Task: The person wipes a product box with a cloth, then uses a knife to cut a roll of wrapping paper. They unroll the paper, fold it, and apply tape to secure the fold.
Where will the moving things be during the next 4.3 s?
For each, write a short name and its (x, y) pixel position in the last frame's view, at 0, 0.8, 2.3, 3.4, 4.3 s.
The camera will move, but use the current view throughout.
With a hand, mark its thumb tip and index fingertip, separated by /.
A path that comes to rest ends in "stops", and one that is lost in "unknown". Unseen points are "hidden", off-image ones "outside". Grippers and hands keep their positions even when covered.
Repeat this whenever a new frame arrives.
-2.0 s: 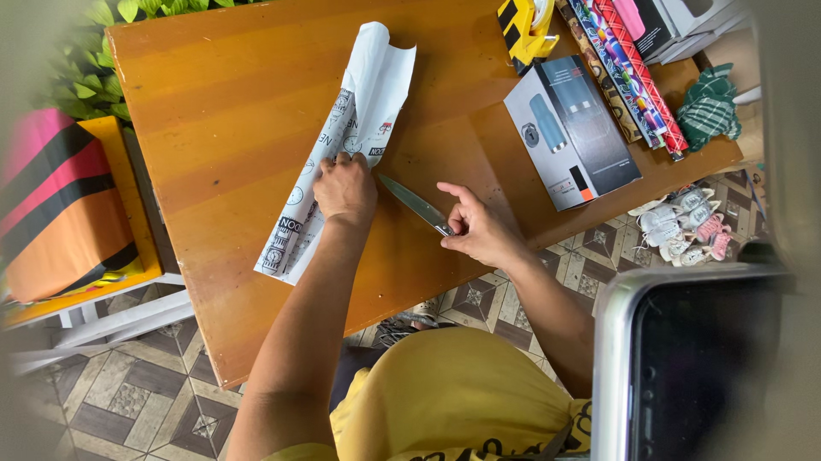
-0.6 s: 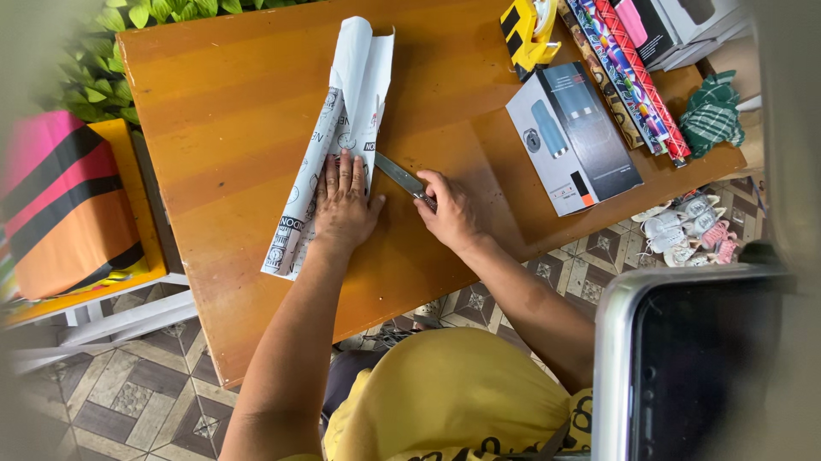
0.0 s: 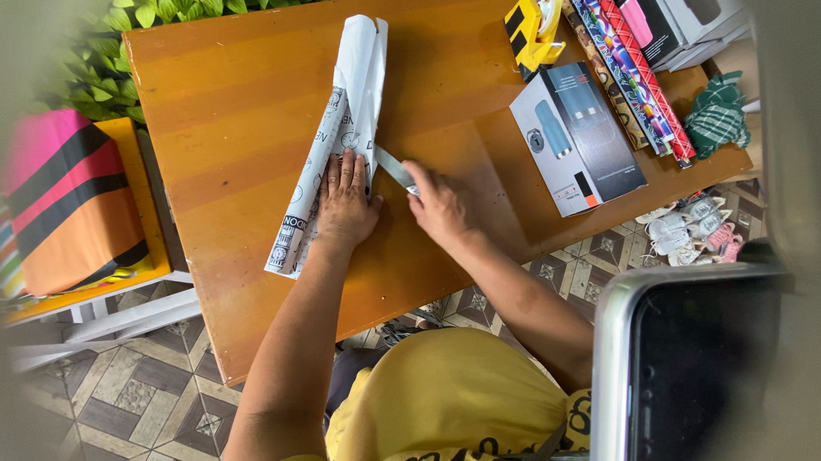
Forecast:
white printed wrapping paper: (330, 147) (329, 153) (329, 159) (333, 161) (348, 162)
steel kitchen knife: (405, 179) (410, 165) (457, 137) (429, 177) (423, 207)
left hand: (381, 196)/(358, 152) (362, 179)/(357, 164) (371, 172)/(366, 177) (381, 181)/(378, 180) (378, 199)/(380, 179)
right hand: (411, 196)/(408, 162) (423, 184)/(417, 155) (488, 126)/(467, 129) (448, 161)/(433, 167) (447, 203)/(436, 196)

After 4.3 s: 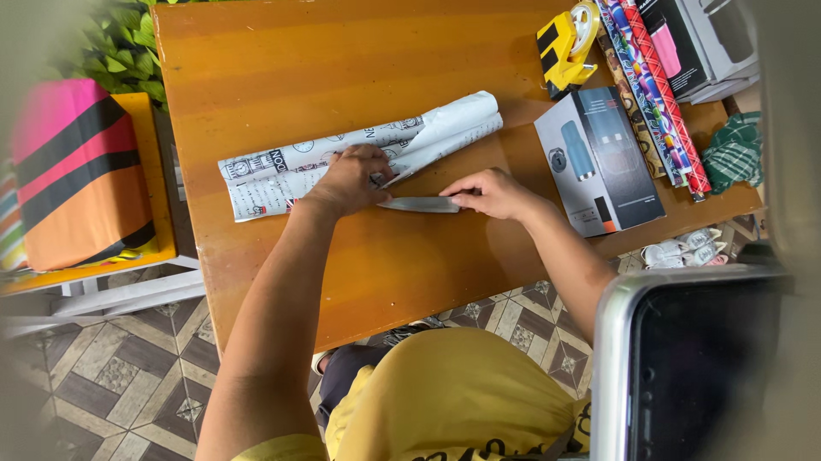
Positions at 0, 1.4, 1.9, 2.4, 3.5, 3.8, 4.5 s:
white printed wrapping paper: (359, 156) (334, 161) (364, 201) (336, 195) (328, 181) (327, 184) (322, 182)
left hand: (387, 195)/(390, 175) (250, 85)/(253, 76) (355, 219)/(330, 146) (288, 187)/(282, 152) (389, 244)/(392, 207) (376, 228)/(373, 224) (382, 214)/(400, 195)
right hand: (454, 203)/(444, 196) (419, 190)/(407, 170) (417, 195)/(398, 174) (378, 220)/(367, 172) (431, 195)/(416, 182) (420, 198)/(411, 186) (449, 189)/(437, 183)

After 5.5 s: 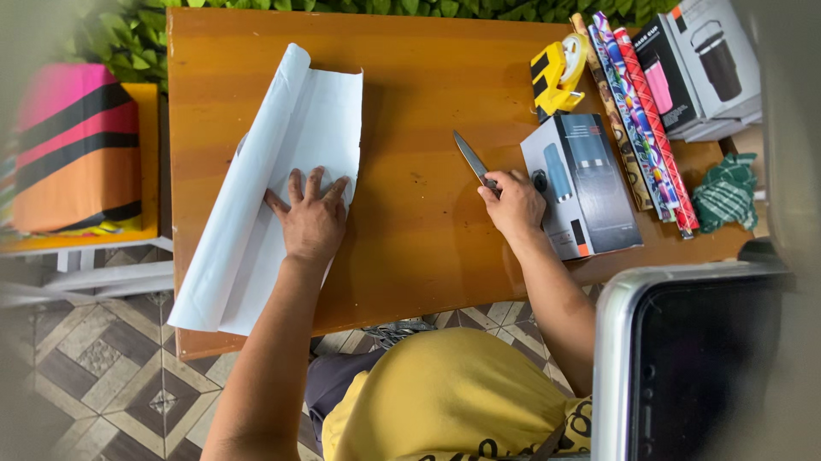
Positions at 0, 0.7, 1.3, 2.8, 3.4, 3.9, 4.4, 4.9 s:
white printed wrapping paper: (276, 192) (289, 183) (311, 169) (328, 172) (329, 172) (330, 170) (329, 171) (336, 168)
yellow and black tape dispenser: (557, 77) (557, 77) (563, 89) (478, 99) stops
left hand: (337, 205)/(345, 184) (352, 197)/(359, 174) (373, 193)/(384, 173) (377, 194)/(394, 172) (383, 197)/(401, 176) (384, 195)/(403, 177) (384, 195)/(401, 178) (382, 200)/(391, 193)
right hand: (480, 187)/(488, 173) (506, 85)/(530, 52) (550, 120)/(568, 113) (517, 99)/(514, 108) (516, 118)/(513, 129) (515, 126)/(511, 133) (513, 134)/(509, 139) (400, 162)/(403, 161)

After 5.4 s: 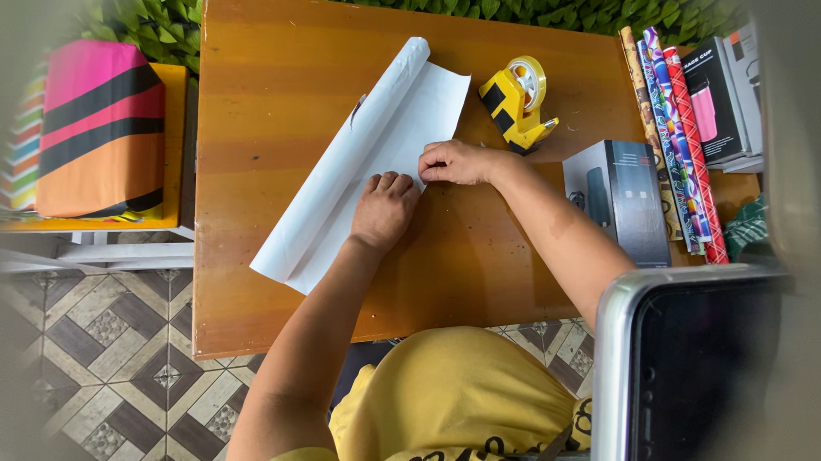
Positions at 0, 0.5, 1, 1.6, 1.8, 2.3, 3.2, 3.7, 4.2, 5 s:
left hand: (406, 199)/(411, 191) (408, 203)/(405, 177) (404, 172)/(405, 173) (410, 176)/(407, 177) (406, 175)/(405, 178) (404, 169)/(402, 173) (404, 197)/(402, 176) (404, 198)/(408, 173) (404, 196)/(411, 182) (405, 198)/(413, 178)
right hand: (422, 179)/(423, 179) (414, 188)/(412, 181) (418, 180)/(418, 182) (419, 177)/(418, 177) (418, 179)/(416, 178) (420, 164)/(413, 161) (423, 178)/(425, 175) (422, 179)/(425, 174) (423, 177)/(425, 173) (425, 176)/(453, 175)

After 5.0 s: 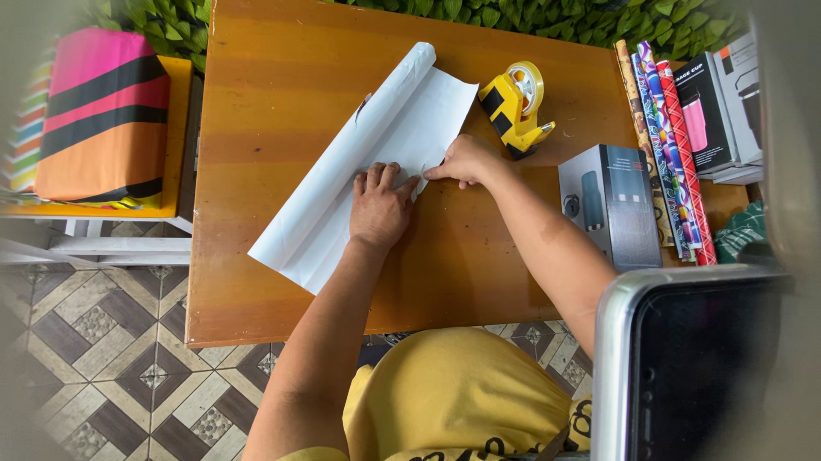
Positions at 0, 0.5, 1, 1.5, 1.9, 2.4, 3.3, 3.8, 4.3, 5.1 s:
white printed wrapping paper: (362, 169) (358, 171) (358, 171) (350, 175) (341, 185) (341, 185) (360, 198) stops
yellow and black tape dispenser: (514, 111) (514, 111) (514, 111) (514, 111) (514, 111) (510, 108) (482, 162) stops
left hand: (408, 199)/(416, 180) (402, 205)/(418, 179) (404, 209)/(415, 191) (403, 217)/(415, 194) (401, 207)/(406, 184) (401, 209)/(406, 185) (410, 219)/(406, 190) stops
right hand: (427, 178)/(455, 178) (435, 169)/(449, 164) (558, 121)/(584, 99) (554, 143)/(599, 109) (550, 128)/(580, 106) (509, 130)/(533, 122) (506, 171)/(504, 179) (523, 176)/(523, 185) (531, 196)/(528, 203) (522, 209)/(517, 211)

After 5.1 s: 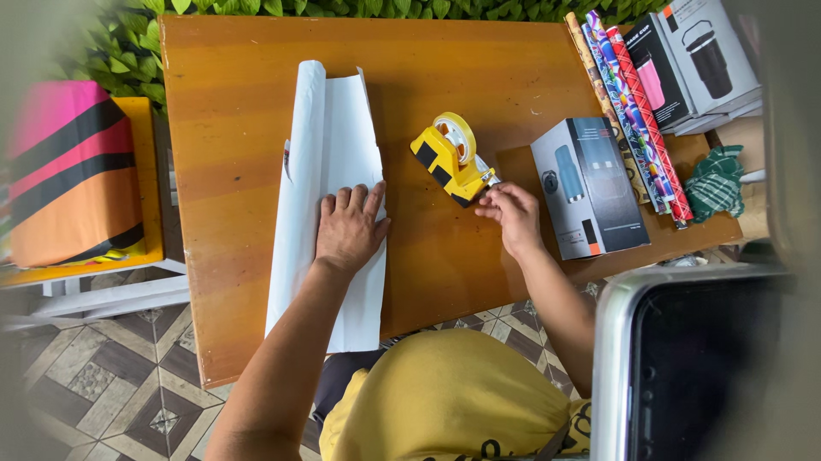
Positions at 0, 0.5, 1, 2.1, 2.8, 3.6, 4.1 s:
white printed wrapping paper: (328, 207) (329, 206) (327, 205) (306, 202) stops
left hand: (389, 221)/(379, 182) (378, 210)/(375, 184) (393, 193)/(387, 197) (372, 222)/(378, 204) (364, 235)/(371, 221) stops
right hand: (495, 193)/(491, 196) (405, 189)/(401, 190) (406, 200)/(401, 199) (388, 168)/(396, 165) (373, 202)/(378, 200) (371, 200)/(378, 198) (376, 199)/(385, 187)

